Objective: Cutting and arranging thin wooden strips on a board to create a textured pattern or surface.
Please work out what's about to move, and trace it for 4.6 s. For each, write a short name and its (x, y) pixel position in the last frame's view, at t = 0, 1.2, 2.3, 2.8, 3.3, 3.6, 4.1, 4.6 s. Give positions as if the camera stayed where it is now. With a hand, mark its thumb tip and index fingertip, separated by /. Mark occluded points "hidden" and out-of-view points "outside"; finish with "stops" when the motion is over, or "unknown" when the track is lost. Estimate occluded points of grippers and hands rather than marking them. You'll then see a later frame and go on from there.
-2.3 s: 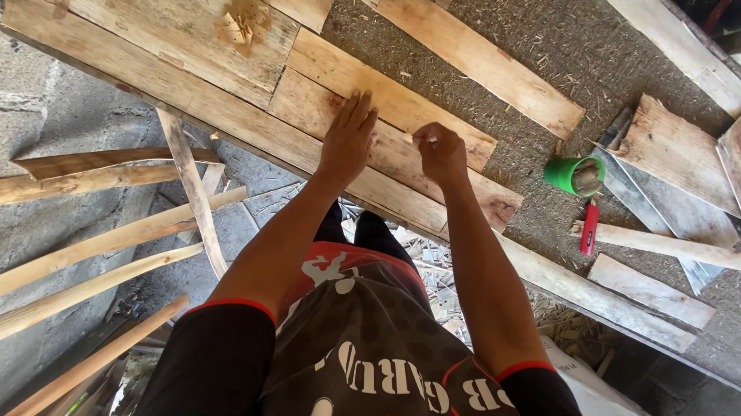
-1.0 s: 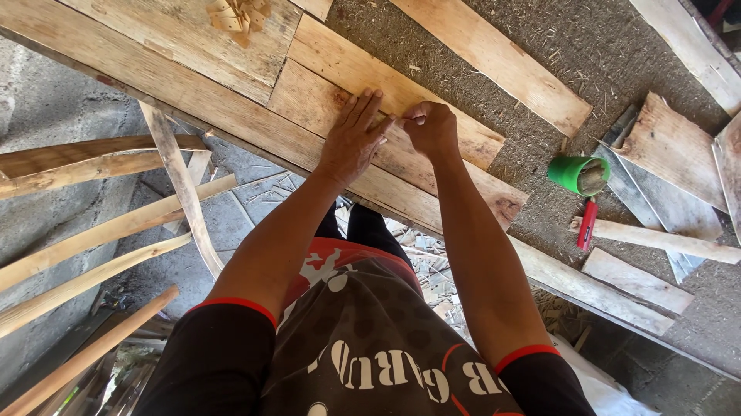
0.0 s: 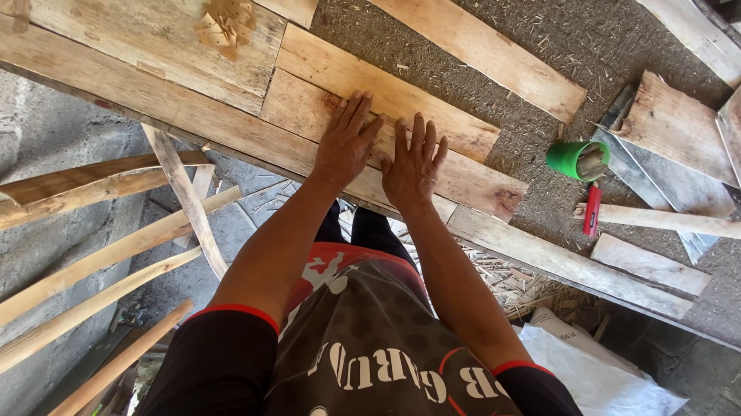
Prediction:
small piece of brown paper tape: hidden hidden hidden hidden (210, 35) (206, 32) (204, 48) (408, 139)
left hand: (376, 138)/(384, 113) (374, 141)/(380, 107) (375, 141)/(374, 98) (220, 70)/(220, 67) (198, 36)/(195, 39) (180, 34)/(181, 34) (183, 39)/(184, 39) (415, 127)/(417, 123)
right hand: (380, 155)/(402, 121) (396, 158)/(424, 126) (586, 198)/(596, 191) (557, 216)/(565, 206) (536, 223)/(543, 213) (526, 215)/(532, 203) (504, 193)/(507, 182) (497, 175)/(495, 164)

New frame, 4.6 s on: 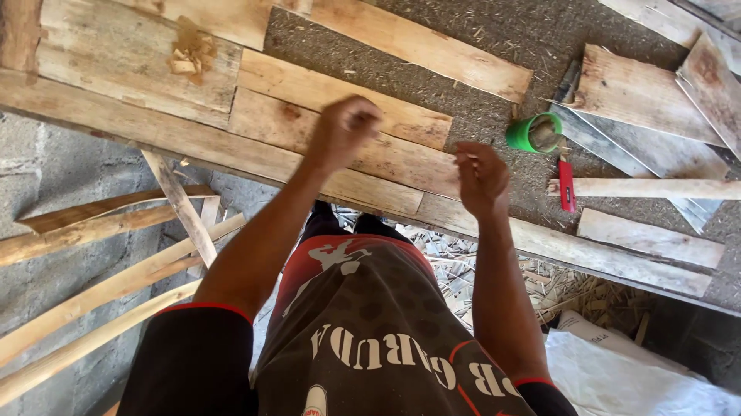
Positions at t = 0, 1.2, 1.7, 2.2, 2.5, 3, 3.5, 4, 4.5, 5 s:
small piece of brown paper tape: (373, 132) (566, 131) (564, 138) (586, 141) (577, 134) (565, 132) (568, 128) (501, 168) (390, 158) (343, 154)
left hand: (377, 120)/(378, 117) (552, 128)/(550, 113) (553, 131)/(522, 121) (553, 126)/(522, 117) (565, 127)/(554, 113) (551, 125)/(545, 110) (555, 122)/(545, 105) (492, 163)/(487, 140) (348, 176)/(341, 163) (333, 182)/(326, 163)
right hand: (460, 155)/(457, 145) (559, 139)/(576, 135) (558, 138)/(578, 138) (583, 146)/(602, 143) (576, 137)/(596, 128) (583, 147)/(587, 130) (566, 159)/(575, 131) (503, 169)/(500, 165) (399, 157)/(397, 155) (344, 153)/(347, 149)

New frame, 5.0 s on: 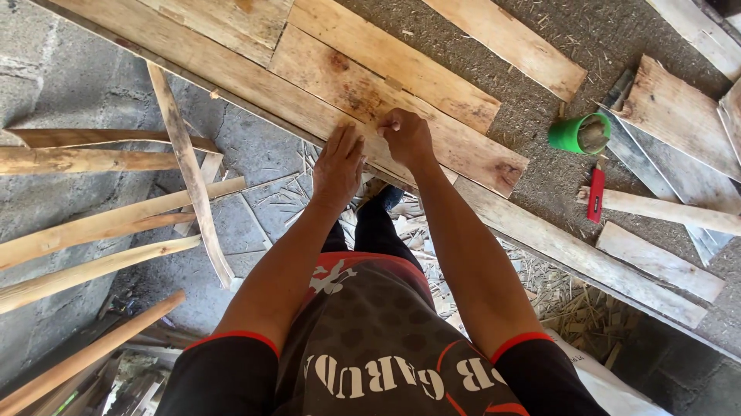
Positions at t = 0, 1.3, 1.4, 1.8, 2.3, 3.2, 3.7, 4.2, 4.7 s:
left hand: (365, 159)/(361, 137) (358, 159)/(362, 123) (357, 159)/(361, 123) (359, 158)/(361, 122) (362, 156)/(361, 121) (365, 157)/(363, 117) (371, 159)/(352, 113) (391, 139)/(370, 106) (480, 90)/(450, 61)
right hand: (380, 130)/(383, 126) (375, 127)/(380, 125) (377, 128)/(386, 127) (376, 128)/(397, 126) (375, 130)/(396, 127) (382, 131)/(405, 124) (420, 140)/(428, 131) (559, 168)/(630, 155) (577, 152)/(649, 119)

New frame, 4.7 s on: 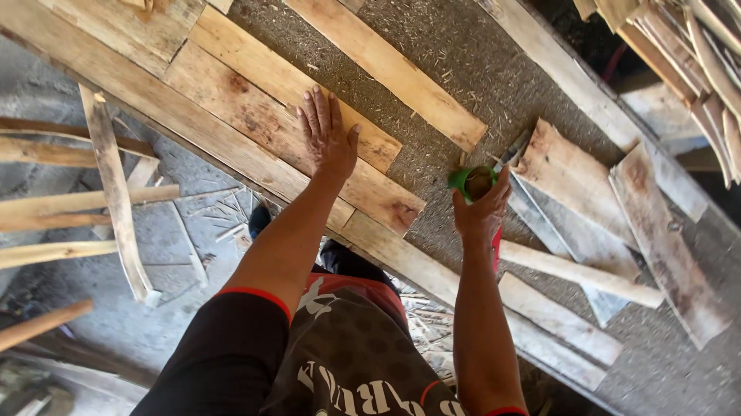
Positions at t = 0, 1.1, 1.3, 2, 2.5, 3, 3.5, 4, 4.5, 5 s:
green plastic cup with sponge: (475, 184) (517, 86) (513, 80) stops
red utility knife: (497, 247) (497, 247) (497, 247) (499, 228) (433, 154) (339, 84) (365, 95) (338, 99) (323, 100) (337, 107)
left hand: (358, 121)/(328, 91) (352, 120)/(321, 89) (349, 118)/(321, 89) (349, 115)/(321, 90) (343, 119)/(309, 93) (340, 124)/(304, 94) stops
right hand: (453, 190)/(508, 165) (496, 96)/(547, 61) (511, 120)/(548, 104) (490, 223)/(503, 218) (434, 155)/(429, 144) (343, 96)/(338, 74) (383, 102)/(371, 82) (347, 106)/(336, 81) (336, 108)/(324, 86) (354, 113)/(337, 95)

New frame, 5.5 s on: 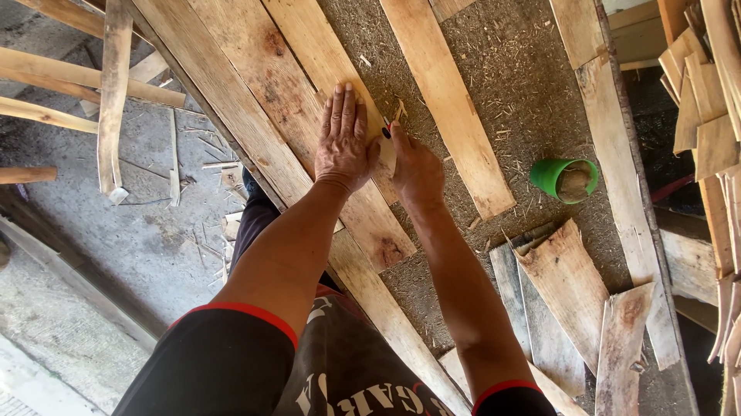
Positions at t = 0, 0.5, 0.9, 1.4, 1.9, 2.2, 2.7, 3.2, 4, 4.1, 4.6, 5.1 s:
red utility knife: (389, 132) (396, 144) (399, 152) (412, 162) (395, 141) (392, 138) (394, 145) (399, 155) (408, 172) (410, 173) (413, 184) (416, 192)
right hand: (407, 149)/(395, 124) (411, 162)/(401, 136) (413, 171)/(405, 147) (424, 174)/(421, 153) (407, 162)/(403, 133) (401, 158)/(399, 129) (406, 169)/(402, 138) (411, 185)/(405, 148) (418, 198)/(416, 165) (419, 200)/(416, 168) (422, 212)/(422, 175) (426, 224)/(426, 186)

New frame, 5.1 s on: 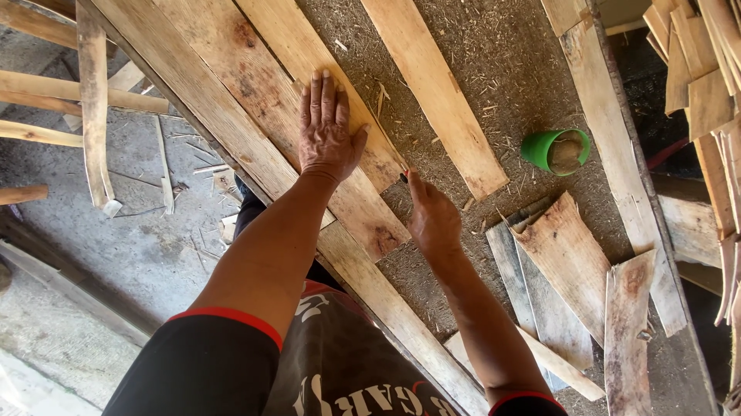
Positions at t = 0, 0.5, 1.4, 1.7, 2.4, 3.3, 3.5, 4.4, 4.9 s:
red utility knife: (405, 177) (413, 188) (422, 204) (453, 210) (417, 129) (421, 185) (404, 297) (413, 248) (371, 105)
left hand: (367, 121)/(336, 78) (368, 121)/(337, 81) (367, 123)/(338, 81) (367, 121)/(335, 80) (363, 125)/(337, 83) (367, 131)/(336, 86) (375, 135)/(337, 86) (380, 143)/(335, 82) (369, 133)/(334, 82)
right hand: (418, 208)/(415, 170) (425, 214)/(420, 181) (436, 221)/(429, 197) (455, 220)/(454, 195) (410, 144)/(412, 150) (408, 194)/(417, 198) (392, 301)/(395, 308) (410, 254)/(413, 249) (370, 113)/(380, 109)

